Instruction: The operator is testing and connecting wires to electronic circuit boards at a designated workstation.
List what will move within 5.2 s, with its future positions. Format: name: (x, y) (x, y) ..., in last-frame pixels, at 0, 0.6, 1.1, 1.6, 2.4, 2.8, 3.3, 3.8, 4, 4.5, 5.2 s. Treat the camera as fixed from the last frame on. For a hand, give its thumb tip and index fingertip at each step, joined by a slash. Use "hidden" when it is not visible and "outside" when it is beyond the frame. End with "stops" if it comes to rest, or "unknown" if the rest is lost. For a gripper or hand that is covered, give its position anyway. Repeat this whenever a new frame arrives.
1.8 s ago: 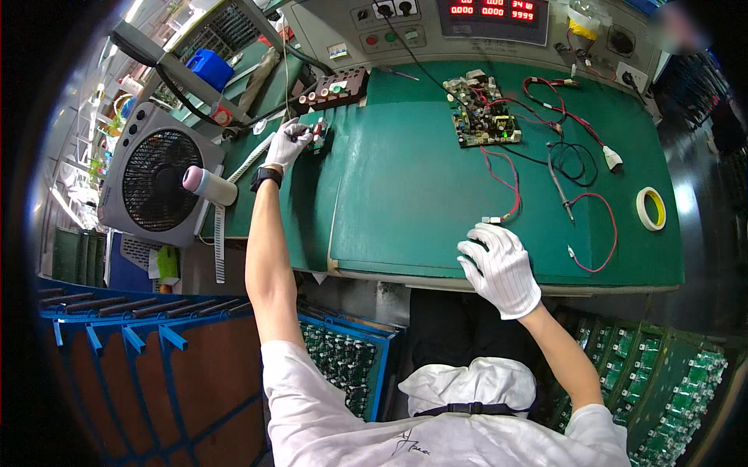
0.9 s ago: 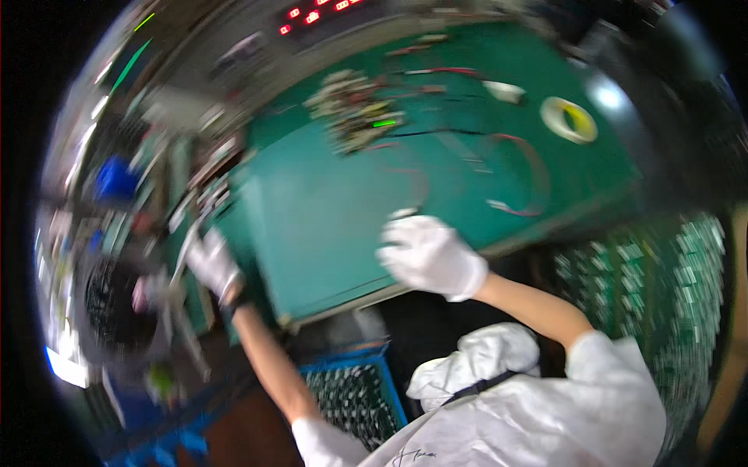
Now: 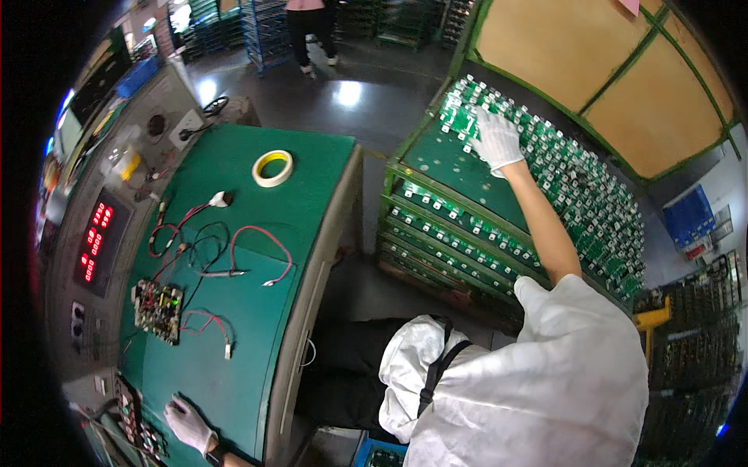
small green circuit board with red capacitors: hidden (497, 126) (268, 193) (202, 383) (209, 384) stops
red wire with white connector: (228, 349) (228, 349) hidden hidden (233, 345) (233, 345) (230, 349) (214, 364) (205, 361) (186, 369) (192, 371)
left hand: (174, 396)/(173, 404) (177, 388)/(180, 398) (225, 310)/(224, 299) (197, 378)/(186, 367) (193, 393)/(191, 389) (220, 402)/(210, 401) (219, 391)/(206, 388) (218, 383)/(205, 375) (215, 382)/(200, 372) (216, 376)/(195, 389) (214, 391)/(213, 398)
right hand: (472, 137)/(479, 108) (485, 139)/(491, 126) (295, 187)/(283, 193) (220, 373)/(213, 374) (239, 333)/(225, 329) (237, 333)/(226, 332) (234, 336)/(225, 338) (221, 355)/(212, 354) (212, 356)/(203, 354) (189, 360)/(183, 358) (193, 363)/(190, 362)

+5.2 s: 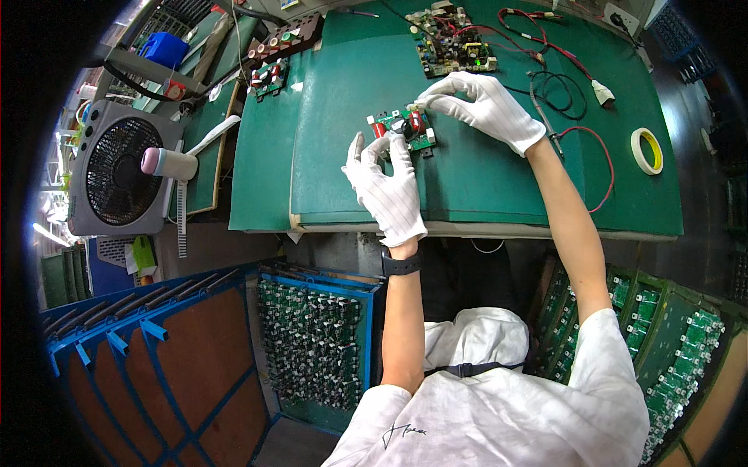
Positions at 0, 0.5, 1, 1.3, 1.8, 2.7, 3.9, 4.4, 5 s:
small green circuit board with red capacitors: (402, 131) (390, 133) (420, 155) (415, 160) stops
red wire with white connector: (417, 106) (429, 92) (432, 98) (425, 123) (412, 126) (411, 132) (404, 130) stops
gray test probe with black cable: (546, 120) (546, 120) (546, 120) (546, 120) (546, 120) (546, 120) (546, 120) (546, 120) (555, 133)
left hand: (400, 140)/(385, 139) (363, 110)/(362, 102) (398, 132)/(399, 129) (398, 134)/(399, 120) (399, 141)/(397, 117) (405, 143)/(406, 121) (371, 130)/(380, 113) (391, 210)/(351, 144) (507, 258)/(518, 223)
right hand: (433, 107)/(425, 100) (443, 94)/(437, 89) (448, 100)/(438, 91) (440, 123)/(430, 110) (430, 126)/(419, 116) (430, 133)/(415, 120) (422, 129)/(409, 114) (549, 98)/(545, 86) (532, 105)/(558, 104)

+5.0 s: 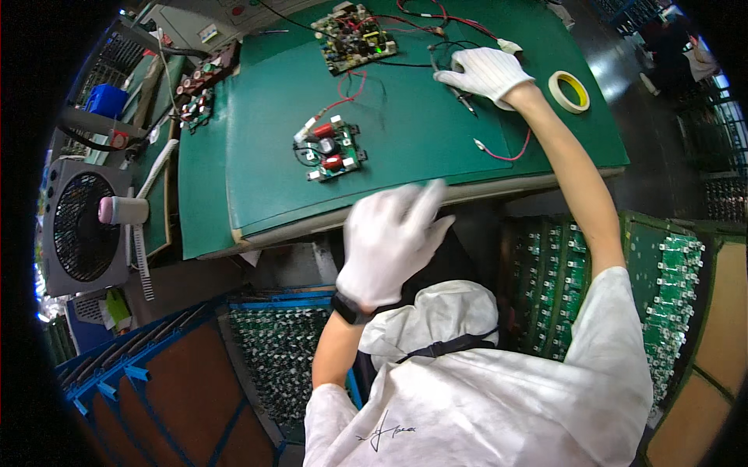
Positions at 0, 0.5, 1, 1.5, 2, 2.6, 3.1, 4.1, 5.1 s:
gray test probe with black cable: (459, 93) (460, 84) (481, 96) (366, 106) (353, 104) (359, 110) (353, 115) (357, 113) (365, 119)
red test lead with white tip: (525, 145) (524, 143) (450, 178) (362, 169) (370, 170) (374, 175) (373, 180) (378, 173) (377, 191)
left hand: (440, 222)/(437, 183) (492, 180)/(487, 178) (373, 196)/(386, 170) (293, 161)/(290, 148) (309, 157)/(303, 148) (317, 160)/(309, 154) (312, 166)/(310, 160) (319, 162)/(315, 153) (315, 159)/(312, 151)
right hand: (440, 77)/(468, 71) (444, 66)/(469, 70) (519, 59)/(477, 53) (422, 82)/(408, 78) (382, 92)/(374, 85) (375, 113)/(370, 103) (375, 113)/(371, 108) (380, 116)/(375, 107) (382, 117)/(375, 107)

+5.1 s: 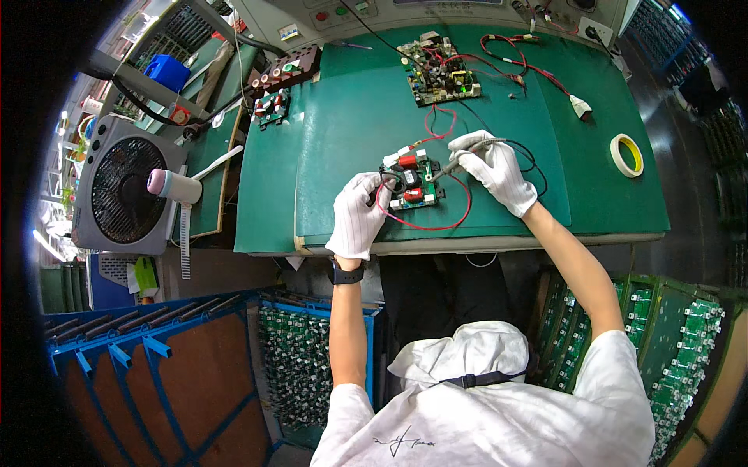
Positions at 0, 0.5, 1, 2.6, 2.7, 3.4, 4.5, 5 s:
gray test probe with black cable: (456, 163) (447, 161) (447, 171) (448, 165) (447, 167) hidden hidden (520, 111)
red test lead with white tip: (446, 229) (444, 227) (452, 233) (437, 218) (437, 221) (463, 208) (434, 204) (489, 176)
left hand: (388, 185)/(386, 177) (384, 180)/(382, 174) (390, 191)/(387, 182) (374, 200)/(371, 189) (373, 203)/(370, 192) (439, 232)/(430, 229) (412, 207)/(408, 196) (420, 194)/(415, 186)
right hand: (461, 158)/(454, 146) (448, 162)/(441, 156) (454, 170)/(448, 162) (433, 136)/(423, 154) (430, 146)/(421, 162) (418, 171)/(400, 168) (410, 167)/(436, 165) (472, 76)/(487, 104)

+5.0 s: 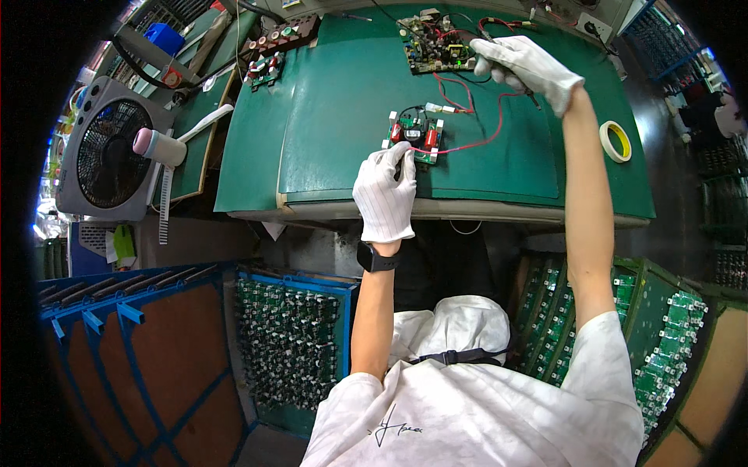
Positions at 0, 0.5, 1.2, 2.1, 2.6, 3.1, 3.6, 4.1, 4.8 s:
gray test probe with black cable: (518, 82) (479, 120) (485, 98) (569, 75) (435, 86) (424, 101) (428, 112) (422, 104) (429, 100)
red test lead with white tip: (482, 142) (454, 144) (456, 152) (488, 131) (455, 147) (455, 157) (466, 164) (460, 156) (457, 159)
left hand: (411, 155)/(407, 146) (404, 151)/(401, 144) (387, 157)/(387, 147) (402, 165)/(399, 151) (397, 165)/(395, 154) (397, 165)/(397, 150) (403, 171)/(403, 160) (399, 165)/(399, 153) (394, 167)/(393, 154)
right hand: (474, 44)/(485, 74) (429, 86)/(434, 106) (452, 51)/(445, 74) (601, 42)/(581, 45) (440, 75)/(431, 73) (428, 89)/(422, 88) (432, 101)/(429, 98) (426, 96)/(423, 91) (430, 83)/(422, 82)

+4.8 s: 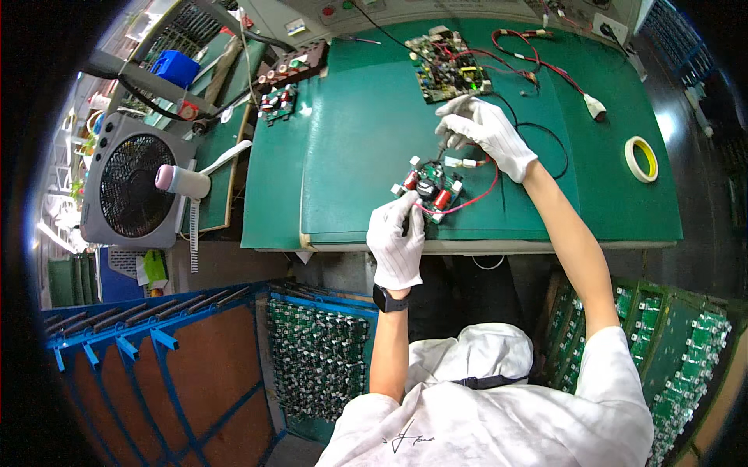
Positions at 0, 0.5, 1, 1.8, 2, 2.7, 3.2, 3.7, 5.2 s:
gray test probe with black cable: (448, 137) (455, 136) (474, 133) (459, 152) (457, 147) (452, 158) (455, 159) (455, 160) (565, 146)
red test lead with white tip: (479, 197) (483, 202) (485, 200) (475, 219) (474, 215) (475, 218) (478, 220) (478, 219) (598, 223)
left hand: (416, 208)/(414, 195) (416, 208)/(414, 196) (415, 209)/(413, 196) (416, 208)/(416, 196) (414, 204)/(413, 192) (418, 208)/(417, 196) (420, 210)/(419, 198) (420, 209)/(419, 197) (545, 217)/(551, 200)
right hand: (447, 119)/(439, 116) (448, 128)/(441, 128) (484, 106)/(467, 99) (453, 163)/(449, 153) (451, 159)/(444, 150) (454, 167)/(448, 158) (456, 167)/(450, 160) (456, 166)/(448, 159) (551, 140)/(568, 138)

